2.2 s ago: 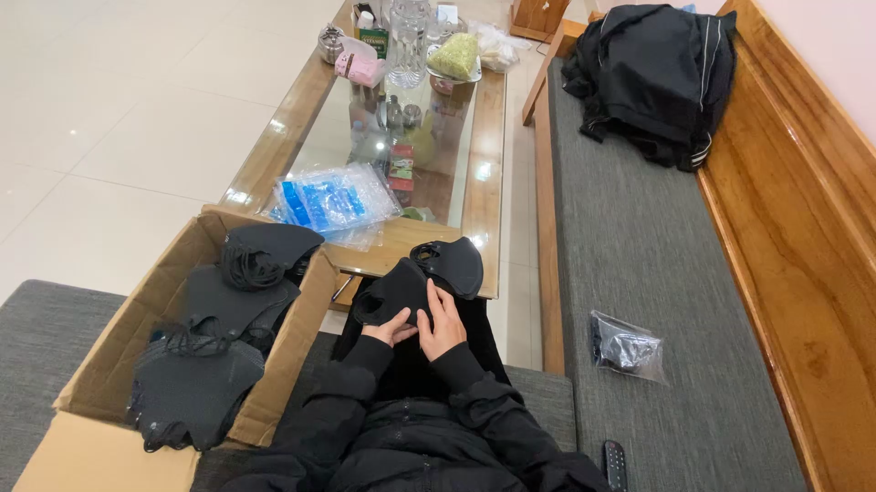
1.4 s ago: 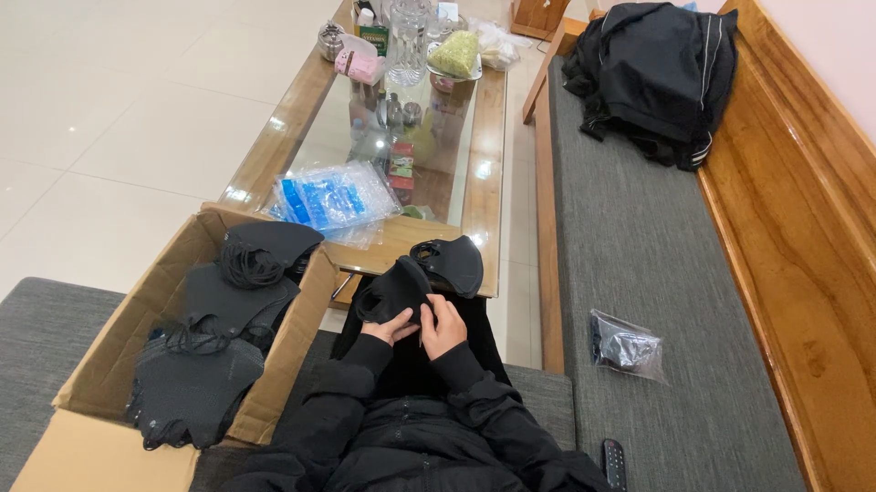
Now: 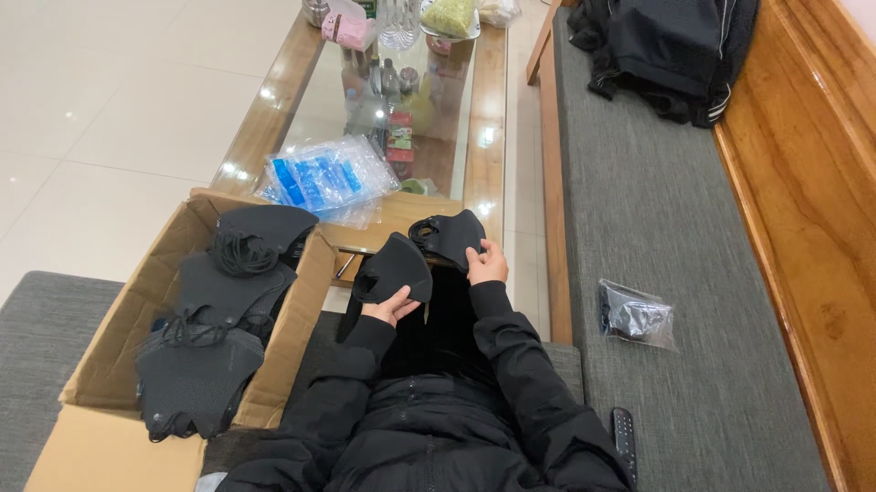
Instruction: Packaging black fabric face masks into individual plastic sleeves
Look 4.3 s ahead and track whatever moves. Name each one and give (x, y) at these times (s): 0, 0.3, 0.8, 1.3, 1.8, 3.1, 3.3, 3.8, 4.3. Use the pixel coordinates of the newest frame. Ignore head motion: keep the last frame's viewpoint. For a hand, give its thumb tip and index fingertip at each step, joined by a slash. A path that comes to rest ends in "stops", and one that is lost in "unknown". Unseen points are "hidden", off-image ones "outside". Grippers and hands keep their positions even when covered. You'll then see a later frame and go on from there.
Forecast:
black face mask: hidden hidden hidden hidden hidden (400, 271) (398, 272) (400, 270) (455, 233)
right hand: (468, 250)/(479, 244) (471, 251)/(482, 239) (472, 251)/(480, 238) (427, 290)/(436, 265) (430, 293)/(439, 259) (425, 292)/(427, 285) (419, 295)/(422, 290) (432, 284)/(432, 278) (471, 248)/(473, 248)

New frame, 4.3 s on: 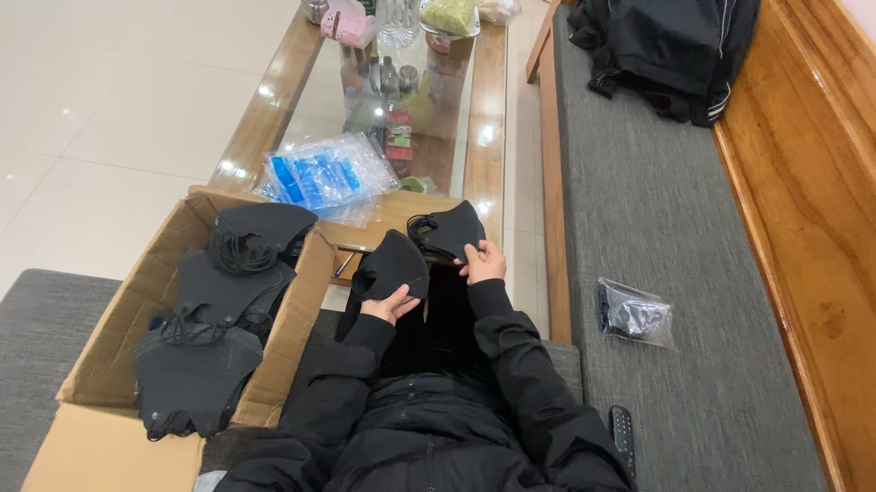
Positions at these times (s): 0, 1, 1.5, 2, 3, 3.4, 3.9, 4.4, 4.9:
left hand: (410, 286)/(408, 293) (413, 286)/(408, 290) (417, 287)/(409, 285) (412, 285)/(394, 278) (414, 284)/(401, 276) (415, 286)/(403, 278) (417, 288)/(407, 280) (415, 286)/(398, 278) (412, 293)/(396, 285)
right hand: (468, 245)/(470, 245) (468, 250)/(475, 238) (420, 283)/(431, 262) (426, 286)/(433, 258) (426, 283)/(429, 260) (426, 285)/(427, 256) (427, 281)/(427, 276) (429, 281)/(425, 257) (426, 270)/(423, 251)

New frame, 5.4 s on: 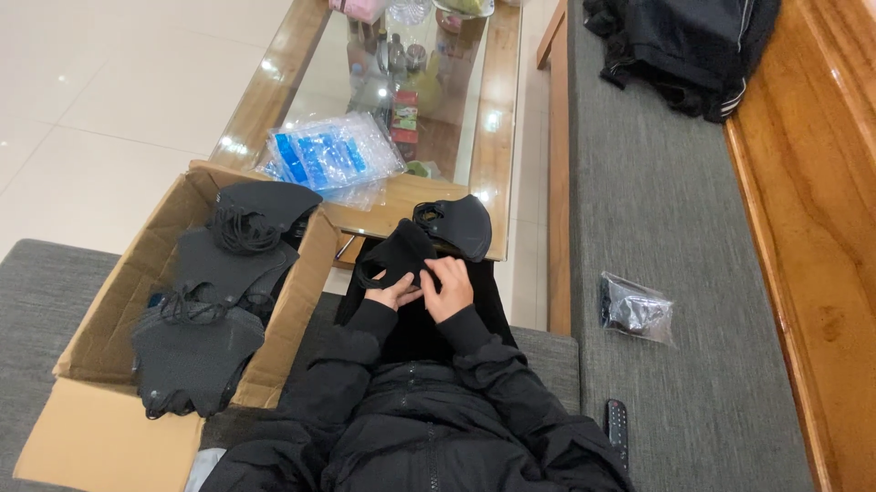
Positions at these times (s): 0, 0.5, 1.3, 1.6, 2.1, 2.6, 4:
black face mask: (400, 253) (404, 249) (458, 218) stops
left hand: (416, 273)/(406, 264) (420, 270)/(412, 270) (414, 269)/(410, 281) (419, 273)/(403, 266) stops
right hand: (423, 271)/(423, 262) (432, 261)/(431, 254) (474, 229)/(488, 219) (474, 234)/(489, 215) (476, 233)/(485, 215) (430, 268)/(434, 248) (427, 274)/(426, 266)

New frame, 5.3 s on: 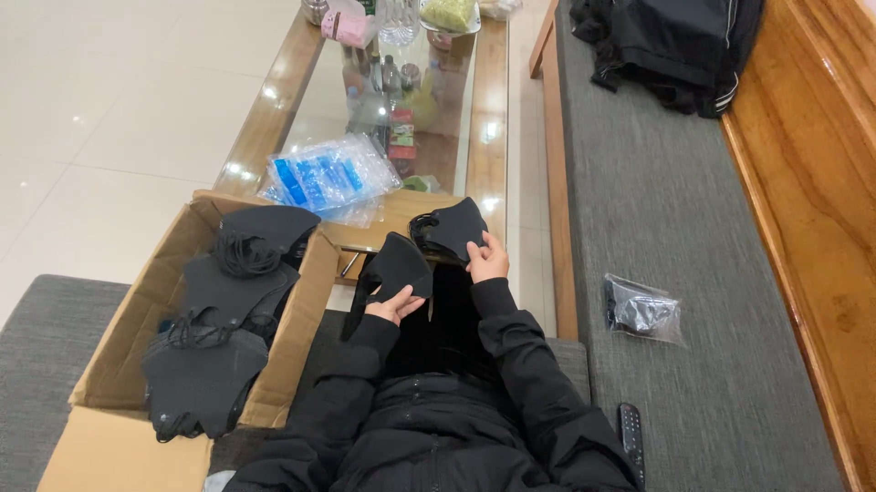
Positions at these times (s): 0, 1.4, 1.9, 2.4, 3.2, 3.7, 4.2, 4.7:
black face mask: hidden hidden hidden (398, 270) (400, 267) (397, 268) (409, 256) (454, 225)
right hand: (470, 244)/(481, 235) (422, 287)/(432, 260) (426, 289)/(434, 256) (422, 289)/(417, 278) (426, 286)/(426, 275) (424, 288)/(424, 279) (439, 255)/(442, 250) (470, 240)/(475, 239)

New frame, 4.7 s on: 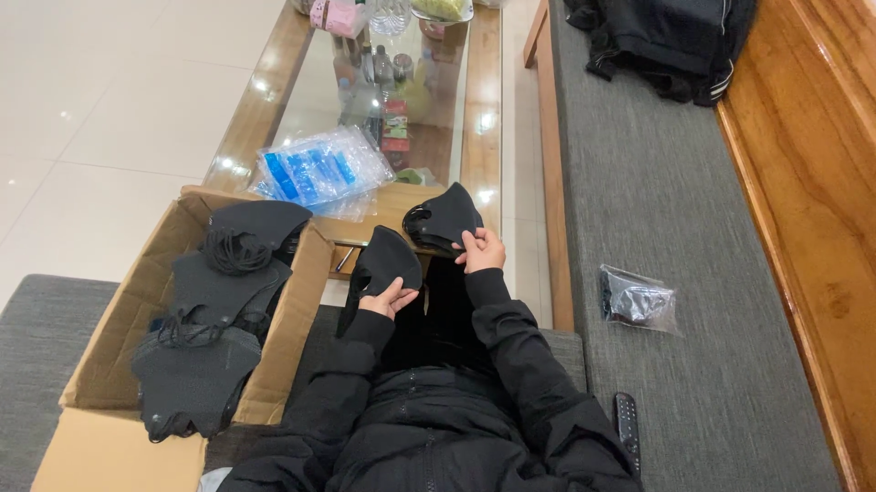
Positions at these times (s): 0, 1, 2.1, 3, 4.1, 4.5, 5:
black face mask: hidden hidden hidden (388, 263) (393, 261) (412, 232) (443, 226)
left hand: (402, 276)/(406, 287) (407, 284)/(399, 282) (407, 280)/(382, 280) (404, 279)/(387, 276) (412, 287)/(400, 277) (402, 288)/(376, 283) (399, 289)/(375, 283)
right hand: (464, 233)/(469, 232) (466, 238)/(479, 225) (417, 283)/(416, 255) (410, 288)/(407, 276) (419, 279)/(418, 269) (439, 247)/(442, 240) (462, 242)/(468, 239)

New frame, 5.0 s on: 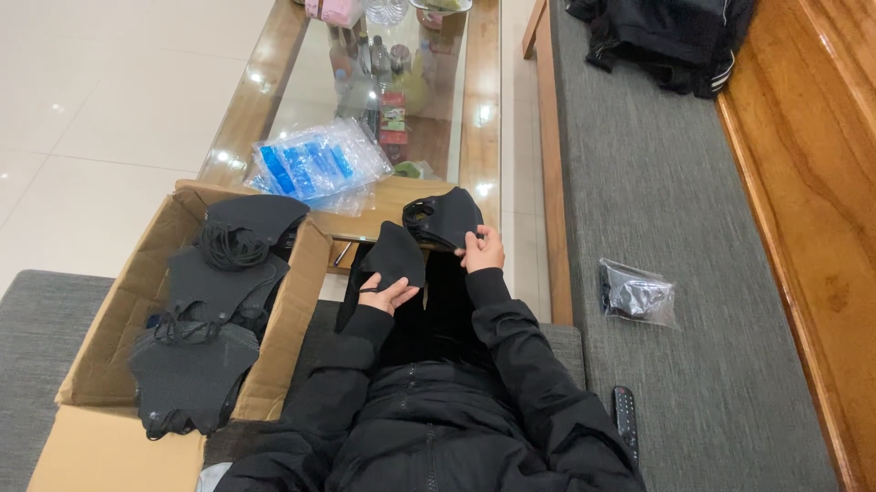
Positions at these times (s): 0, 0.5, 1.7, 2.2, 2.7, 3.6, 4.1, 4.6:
left hand: (404, 280)/(379, 274) (406, 279)/(380, 274) (405, 270)/(388, 272) (415, 277)/(392, 272) (417, 281)/(388, 275) (412, 280)/(403, 274) (408, 275)/(396, 270) (408, 274)/(401, 275)
right hand: (467, 233)/(473, 230) (460, 236)/(468, 221) (422, 278)/(421, 271) stops

